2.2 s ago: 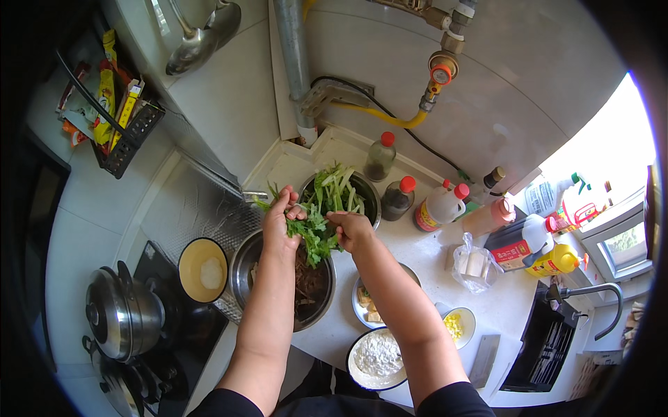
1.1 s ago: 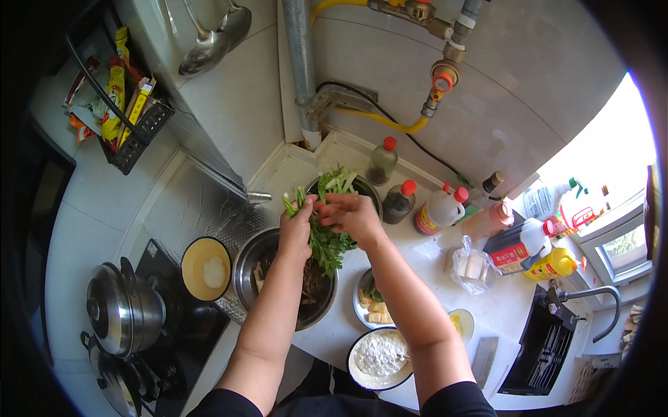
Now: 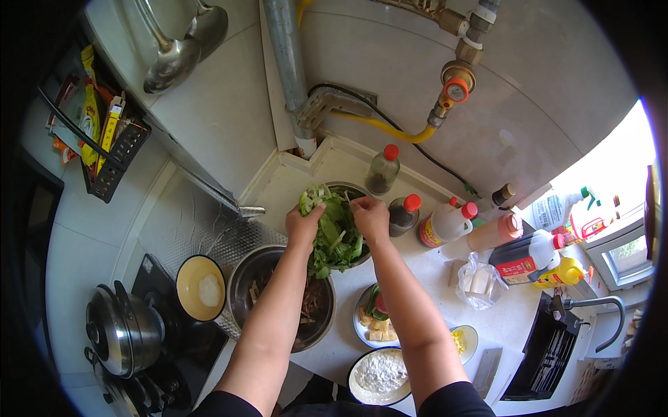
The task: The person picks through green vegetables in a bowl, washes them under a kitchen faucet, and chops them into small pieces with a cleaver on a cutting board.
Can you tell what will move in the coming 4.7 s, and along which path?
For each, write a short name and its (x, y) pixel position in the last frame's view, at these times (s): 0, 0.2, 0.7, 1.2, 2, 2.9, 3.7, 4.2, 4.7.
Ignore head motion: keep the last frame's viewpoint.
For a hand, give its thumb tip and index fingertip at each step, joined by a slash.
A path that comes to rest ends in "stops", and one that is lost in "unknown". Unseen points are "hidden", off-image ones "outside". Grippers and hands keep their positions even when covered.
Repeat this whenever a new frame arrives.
bunch of cilantro: (318, 242) (315, 246) (302, 251) (305, 246) (302, 246) (320, 263) (318, 264) (331, 274) (329, 274)
left hand: (322, 205)/(316, 201) (316, 208)/(310, 204) (302, 214)/(299, 213) (319, 220)/(316, 210) (287, 202)/(290, 196) (318, 221)/(323, 219) (314, 222)/(315, 221) (322, 219)/(336, 224) (331, 228)/(331, 228)
right hand: (352, 205)/(352, 203) (360, 205)/(360, 201) (339, 202)/(342, 202) (326, 199)/(325, 193) (350, 216)/(354, 209) (366, 243)/(370, 240) (353, 217)/(358, 215) (342, 236)/(342, 231) (338, 224)/(336, 222)

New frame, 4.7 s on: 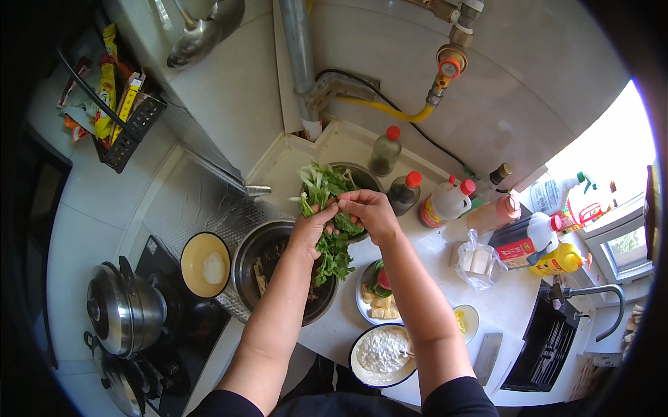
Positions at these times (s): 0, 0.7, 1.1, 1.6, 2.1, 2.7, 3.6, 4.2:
bunch of cilantro: (332, 248) (323, 246) (336, 246) (350, 229) (347, 235) (382, 304) (471, 391) (490, 392)
left hand: (335, 203)/(334, 204) (316, 206)/(317, 200) (332, 204)/(332, 199) (343, 193)/(343, 189) (335, 193)/(337, 189) (367, 243)/(379, 238) (482, 358)/(492, 365) (502, 360)/(512, 364)
right hand: (342, 199)/(340, 198) (351, 200)/(353, 198) (363, 196)/(365, 194) (368, 194)/(371, 192) (371, 205)/(373, 207) (433, 308)/(428, 300) (455, 390)/(467, 382) (485, 381)/(488, 377)

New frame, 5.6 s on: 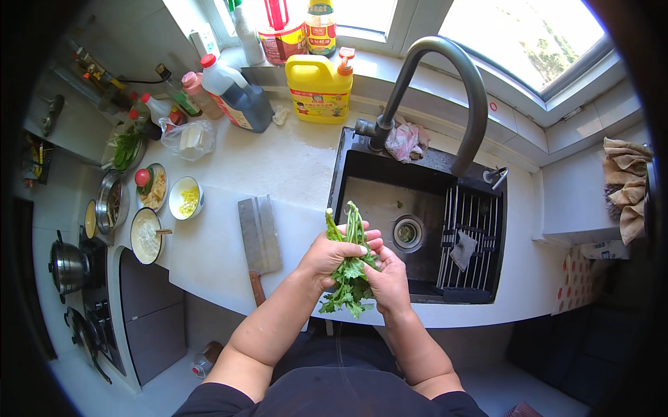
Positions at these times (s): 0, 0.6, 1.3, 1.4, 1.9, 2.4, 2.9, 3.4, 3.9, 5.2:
bunch of cilantro: (348, 269) (330, 237) (362, 225) (366, 227) (396, 241) (385, 252) (384, 258) (387, 255) (391, 254) (393, 238)
left hand: (363, 248)/(365, 225) (337, 216)/(344, 193) (369, 202)/(370, 178) (375, 204)/(376, 180) (406, 224)/(406, 214) (399, 233)/(398, 226) (399, 240)/(400, 231) (400, 235)/(400, 227) (407, 234)/(407, 226) (405, 216)/(407, 215)
right hand: (356, 263)/(360, 242) (356, 148)/(357, 135) (342, 145)/(342, 130) (352, 151)/(352, 138) (420, 217)/(410, 215) (401, 216)/(396, 223) (402, 218)/(400, 225) (403, 219)/(400, 219) (408, 214)/(404, 218) (411, 205)/(402, 204)

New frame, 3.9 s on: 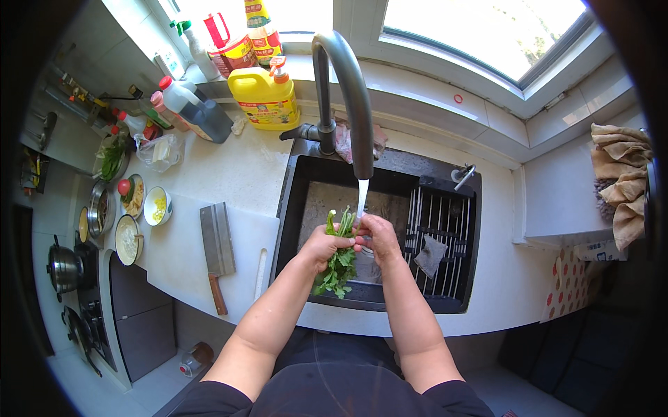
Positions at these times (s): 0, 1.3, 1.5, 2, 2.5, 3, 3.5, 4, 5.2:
bunch of cilantro: (338, 261) (342, 244) (350, 228) (353, 220) (367, 224) (364, 230) (358, 219) (362, 220) (359, 224)
left hand: (354, 240)/(356, 231) (354, 221)/(358, 220) (358, 218)/(359, 211) (356, 223)/(348, 202) (326, 207)/(347, 211) (337, 203)/(347, 206) (343, 218)/(347, 215) (344, 206)/(360, 213) (299, 157)/(292, 147)
right hand: (355, 219)/(353, 223) (361, 209)/(352, 208) (368, 203)/(357, 202) (357, 215)/(359, 217) (384, 215)/(386, 211) (369, 231)/(373, 225) (367, 210)/(372, 206) (369, 207)/(374, 205) (362, 216)/(367, 214)

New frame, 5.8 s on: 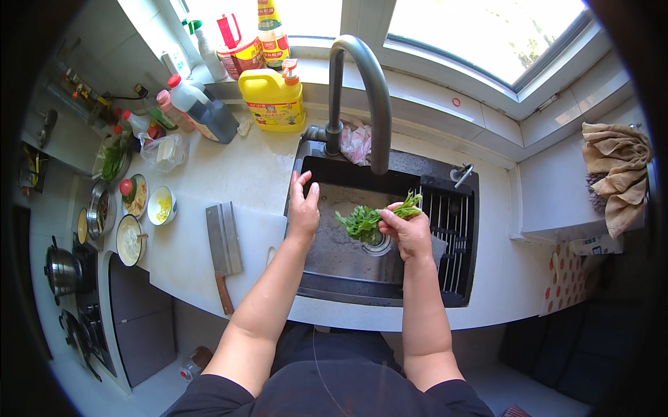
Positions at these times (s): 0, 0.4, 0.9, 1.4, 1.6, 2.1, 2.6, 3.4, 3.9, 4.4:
bunch of cilantro: (374, 220) (361, 238) (379, 230) (333, 238) (226, 251) (202, 252) (193, 259) stops
cleaver with wooden handle: (223, 247) (223, 247) (223, 247) (223, 247) (223, 247) (223, 247) (228, 235) (211, 249) (210, 250) (206, 247)
left hand: (317, 186)/(312, 173) (305, 216)/(300, 205) (289, 223)/(285, 212) (248, 239)/(251, 228) (196, 242)/(200, 234) (202, 259)/(199, 249) (217, 257)/(215, 247) (224, 259)/(226, 256) stops
right hand: (383, 211)/(387, 208) (370, 231)/(373, 229) (383, 223)/(387, 221) (339, 230)/(343, 229) (235, 244)/(243, 237) (232, 269)/(244, 257) (253, 270)/(262, 254) (237, 272)/(243, 273) (237, 277)/(241, 272) (235, 278)/(238, 271)

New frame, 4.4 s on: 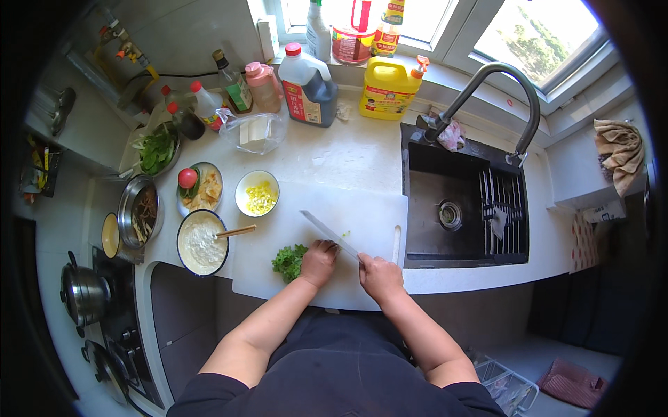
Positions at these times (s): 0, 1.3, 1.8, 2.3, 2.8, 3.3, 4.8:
cleaver with wooden handle: (333, 236) (340, 247) (333, 237) (356, 236) (355, 232) (351, 240) (339, 250)
left hand: (334, 253)/(336, 248) (330, 257)/(336, 250) (332, 257)/(337, 251) (344, 250)/(342, 247) (354, 249)/(351, 248) (337, 254)/(334, 249) (332, 254)/(337, 248)
right hand: (363, 264)/(361, 258) (374, 271)/(375, 269) (364, 261)/(363, 256) (378, 266)/(377, 261) (379, 263)/(377, 259) (374, 274)/(372, 268) (369, 279)/(367, 271)

